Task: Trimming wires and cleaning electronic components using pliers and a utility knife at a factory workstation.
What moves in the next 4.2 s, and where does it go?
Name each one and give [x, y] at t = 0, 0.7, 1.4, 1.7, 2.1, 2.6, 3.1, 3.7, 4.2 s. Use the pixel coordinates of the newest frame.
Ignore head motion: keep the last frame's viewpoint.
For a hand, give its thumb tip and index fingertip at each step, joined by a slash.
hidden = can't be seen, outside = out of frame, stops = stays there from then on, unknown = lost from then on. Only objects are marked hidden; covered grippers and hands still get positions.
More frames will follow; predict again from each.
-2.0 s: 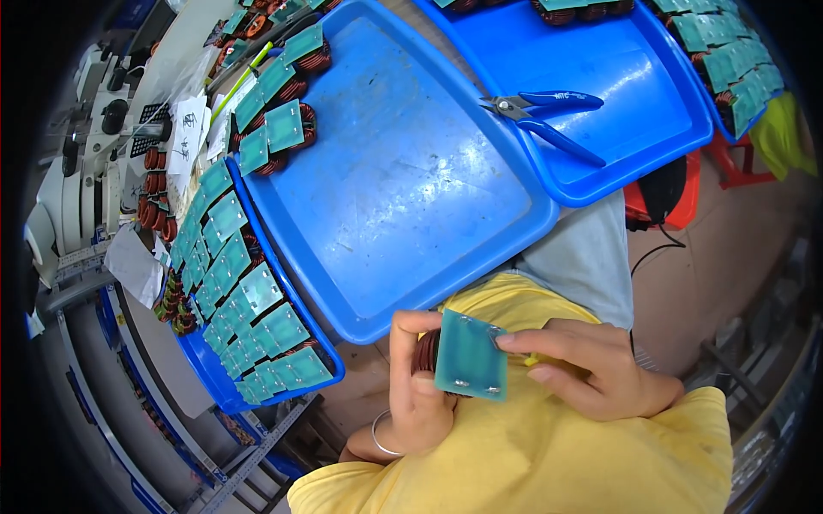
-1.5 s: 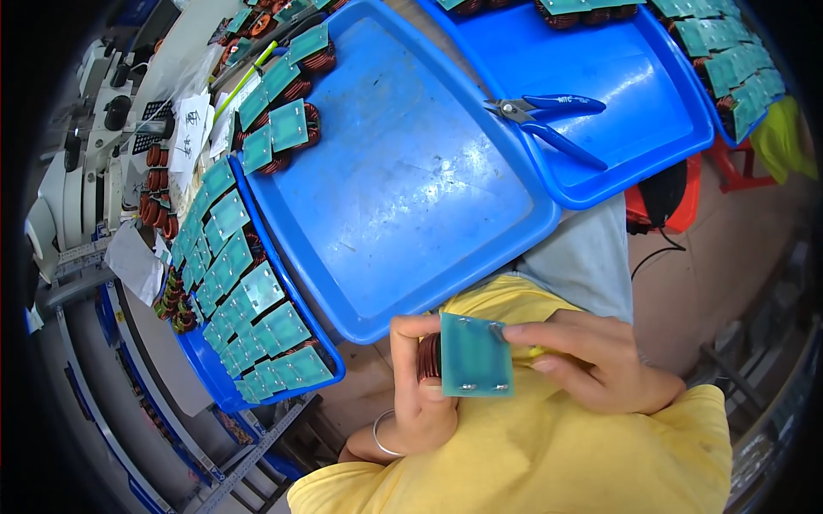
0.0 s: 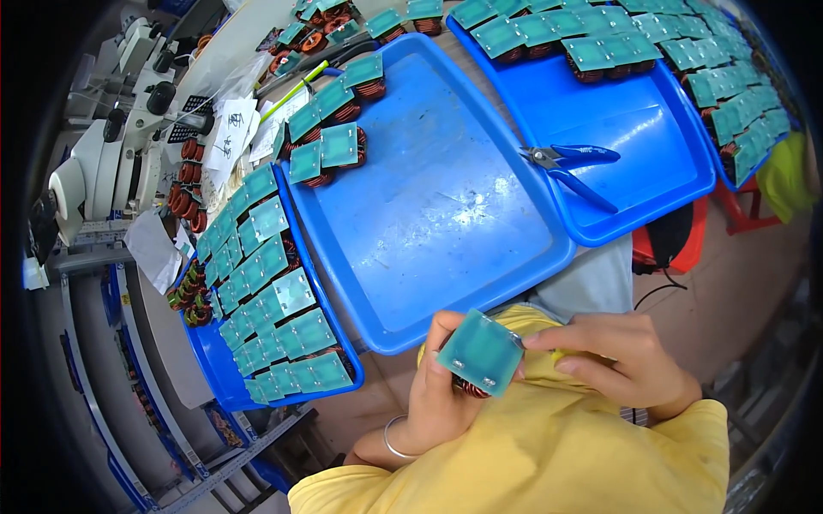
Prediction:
yellow utility knife: [566, 356] [581, 360] [557, 372] [584, 330] [561, 312] [490, 237] [461, 227] [476, 231] [476, 231]
blue-handled cutting pliers: [568, 166] [568, 166] [568, 166] [568, 166] [568, 166] [568, 166] [568, 166] [552, 160] [562, 165]
green board with copper coil: [480, 353] [470, 355] [476, 356] [465, 372] [457, 357] [226, 335] [196, 336] hidden hidden
left hand: [426, 334]/[486, 331] [413, 340]/[477, 351] [416, 326]/[479, 344] [439, 314]/[498, 358] [460, 309]/[495, 363] [216, 349]/[213, 323] [197, 327]/[192, 340] [173, 265]/[160, 259] [358, 166]/[346, 118]
right hand: [560, 363]/[537, 340] [593, 333]/[583, 294] [559, 382]/[534, 358] [588, 333]/[570, 299] [569, 318]/[539, 288] [505, 243]/[478, 208] [495, 241]/[458, 214] [562, 171]/[547, 120] [582, 196]/[573, 141]

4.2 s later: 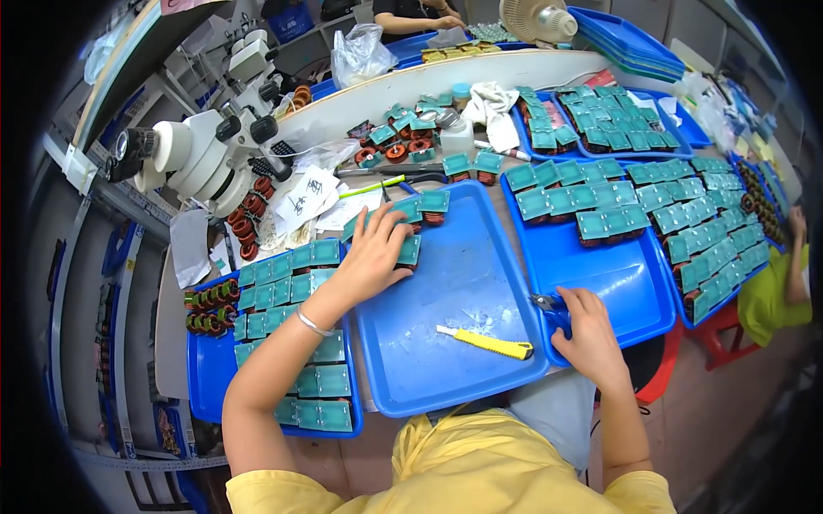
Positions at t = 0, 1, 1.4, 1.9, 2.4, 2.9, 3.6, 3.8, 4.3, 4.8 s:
blue-handled cutting pliers: [553, 306] [602, 365] [571, 411] [568, 406] [572, 431] [575, 432] [577, 439] [590, 409] [584, 416] [581, 411]
green board with copper coil: [408, 251] [536, 371] [507, 360] [501, 388] [512, 414] [528, 418] [539, 423] [540, 432] [538, 445] [541, 438]
left hand: [405, 270]/[411, 232] [524, 423]/[491, 358] [527, 404]/[497, 327] [534, 429]/[509, 349] [541, 446]/[527, 376] [544, 454]/[538, 384] [546, 462]/[547, 386] [546, 472]/[540, 392] [540, 477]/[543, 402] [542, 468]/[549, 403]
right hand: [563, 330]/[565, 290] [537, 409]/[559, 348] [513, 411]/[552, 376] [546, 429]/[572, 383] [550, 459]/[589, 405] [552, 452]/[593, 417] [553, 464]/[590, 419] [568, 428]/[608, 395] [565, 436]/[603, 401] [556, 429]/[598, 402]

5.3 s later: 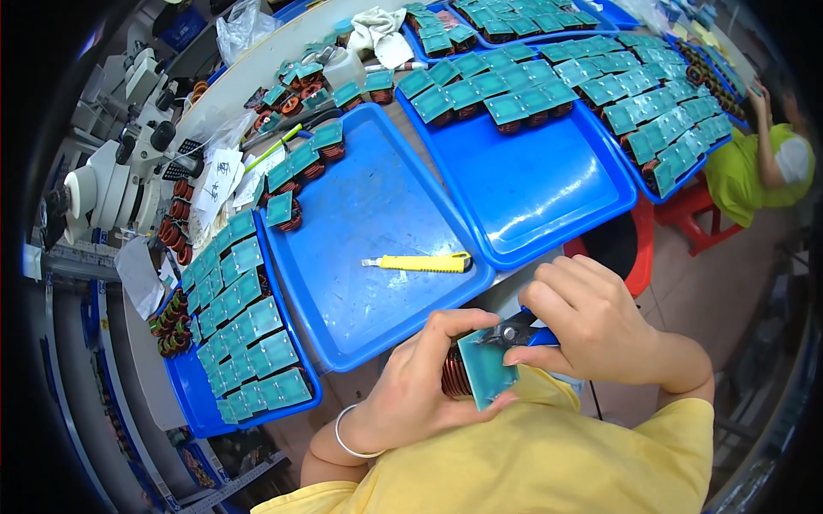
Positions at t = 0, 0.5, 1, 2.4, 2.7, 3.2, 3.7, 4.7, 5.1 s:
blue-handled cutting pliers: [527, 333] [527, 338] [543, 325] [455, 170] [476, 239] [534, 293] [497, 328] [503, 333] [506, 351]
green board with copper coil: [486, 366] [485, 373] [469, 351] [473, 118] stops
green board with copper coil: [280, 209] [280, 209] [280, 209] [316, 243] [389, 288] [387, 268] [400, 315] [424, 317] [434, 332]
left hand: [509, 395]/[486, 317] [506, 400]/[487, 322] [504, 390]/[475, 311] [337, 276]/[316, 223] [408, 334]/[350, 232] [395, 299]/[391, 231] [463, 367]/[412, 271] [473, 362]/[428, 273] [481, 375]/[440, 282]
right hand: [504, 366]/[538, 305] [503, 367]/[546, 315] [521, 362]/[554, 313] [435, 195]/[426, 173] [455, 278]/[427, 261] [474, 316]/[474, 280] [475, 364]/[508, 302] [478, 366]/[523, 315] [480, 379]/[528, 326]

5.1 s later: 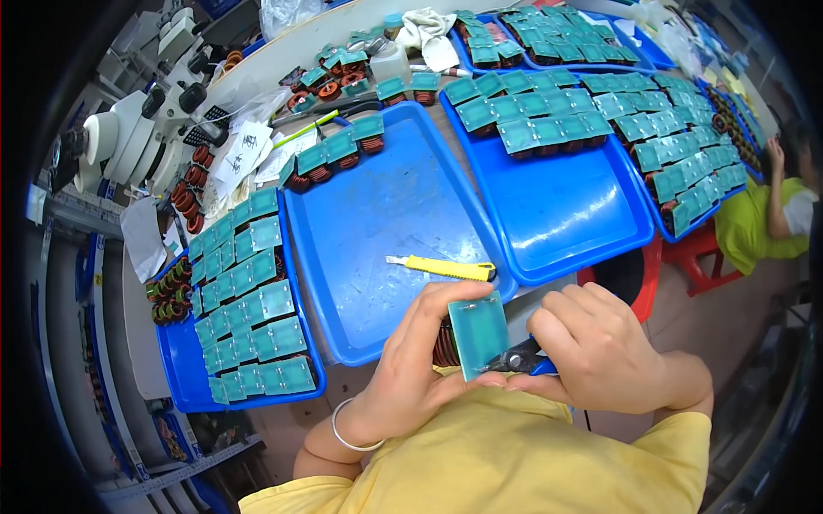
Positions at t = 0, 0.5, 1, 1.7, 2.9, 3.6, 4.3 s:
blue-handled cutting pliers: [531, 361] [551, 321] [548, 330] [560, 311] [490, 151] [484, 227] [533, 310]
green board with copper coil: [477, 335] [477, 346] [483, 368] [473, 351] [498, 134] [486, 141] [486, 141]
green board with copper coil: [366, 128] [366, 128] [366, 128] [366, 128] [366, 128] [419, 256] [444, 280]
left hand: [505, 382]/[481, 288] [501, 393]/[469, 299] [504, 404]/[488, 320] [475, 394]/[480, 312] [354, 164]/[339, 117] [429, 311]/[411, 220] [480, 324]/[426, 245]
right hand: [503, 386]/[554, 340] [520, 353]/[562, 302] [526, 352]/[568, 312] [528, 347]/[566, 298] [504, 171]/[488, 133] [466, 250]/[440, 234] [452, 335]/[490, 283]

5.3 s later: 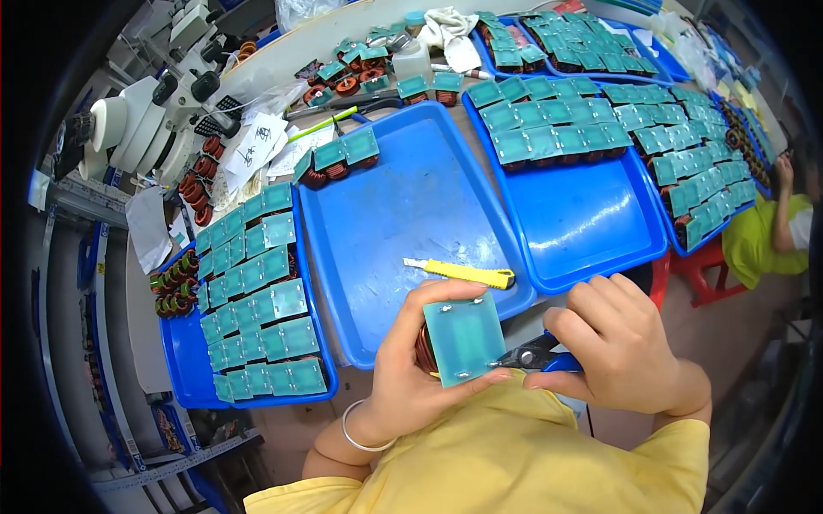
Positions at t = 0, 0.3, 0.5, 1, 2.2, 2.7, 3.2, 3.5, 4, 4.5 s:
yellow utility knife: [462, 272] [462, 272] [462, 272] [462, 272] [492, 347] [480, 395] [480, 399] [483, 394] [471, 365] [483, 370]
blue-handled cutting pliers: [541, 356] [546, 365] [544, 351] [566, 346] [470, 231] stops
green board with copper coil: [464, 339] [473, 350] [476, 334] [495, 332] [396, 331] [426, 349] [432, 351] [433, 351] [427, 322] [426, 329]
left hand: [518, 389]/[466, 287] [518, 395]/[480, 298] [522, 382]/[483, 290] [531, 366]/[505, 303] [429, 391]/[398, 319] [461, 417]/[437, 342] [462, 419]/[441, 342] [464, 414]/[442, 340] [460, 369]/[421, 309] [439, 384]/[415, 318]
right hand: [525, 386]/[564, 329] [530, 394]/[572, 340] [527, 377]/[570, 336] [547, 379]/[573, 331] [472, 354]/[448, 320] [481, 407]/[440, 382] [484, 410]/[444, 385] [485, 408]/[444, 382] [479, 377]/[440, 347] [482, 385]/[443, 348]

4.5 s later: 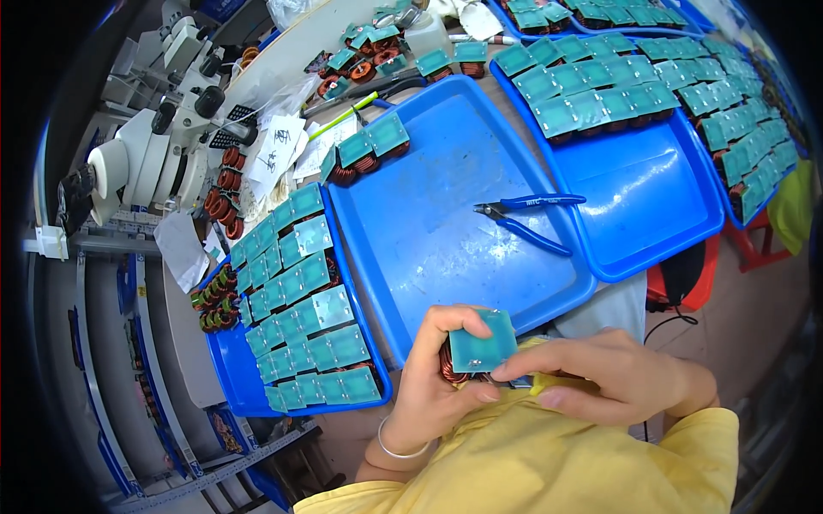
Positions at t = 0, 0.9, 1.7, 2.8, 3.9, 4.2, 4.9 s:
yellow utility knife: [544, 384] [545, 395] [543, 388] [527, 278] [548, 326] [541, 389] [540, 393]
green board with copper coil: [481, 342] [491, 355] [488, 351] [477, 340] [474, 351] [484, 352] [486, 359]
left hand: [497, 406]/[468, 326] [520, 411]/[497, 343] [518, 399]/[494, 341] [488, 363]/[466, 304] [497, 389]/[460, 319] [514, 411]/[483, 332] [518, 413]/[490, 342]
right hand: [543, 401]/[501, 367] [545, 412]/[508, 386] [546, 405]/[507, 379] [522, 284]/[501, 248] [536, 346]/[509, 302] [533, 417]/[503, 383] [533, 415]/[503, 387]

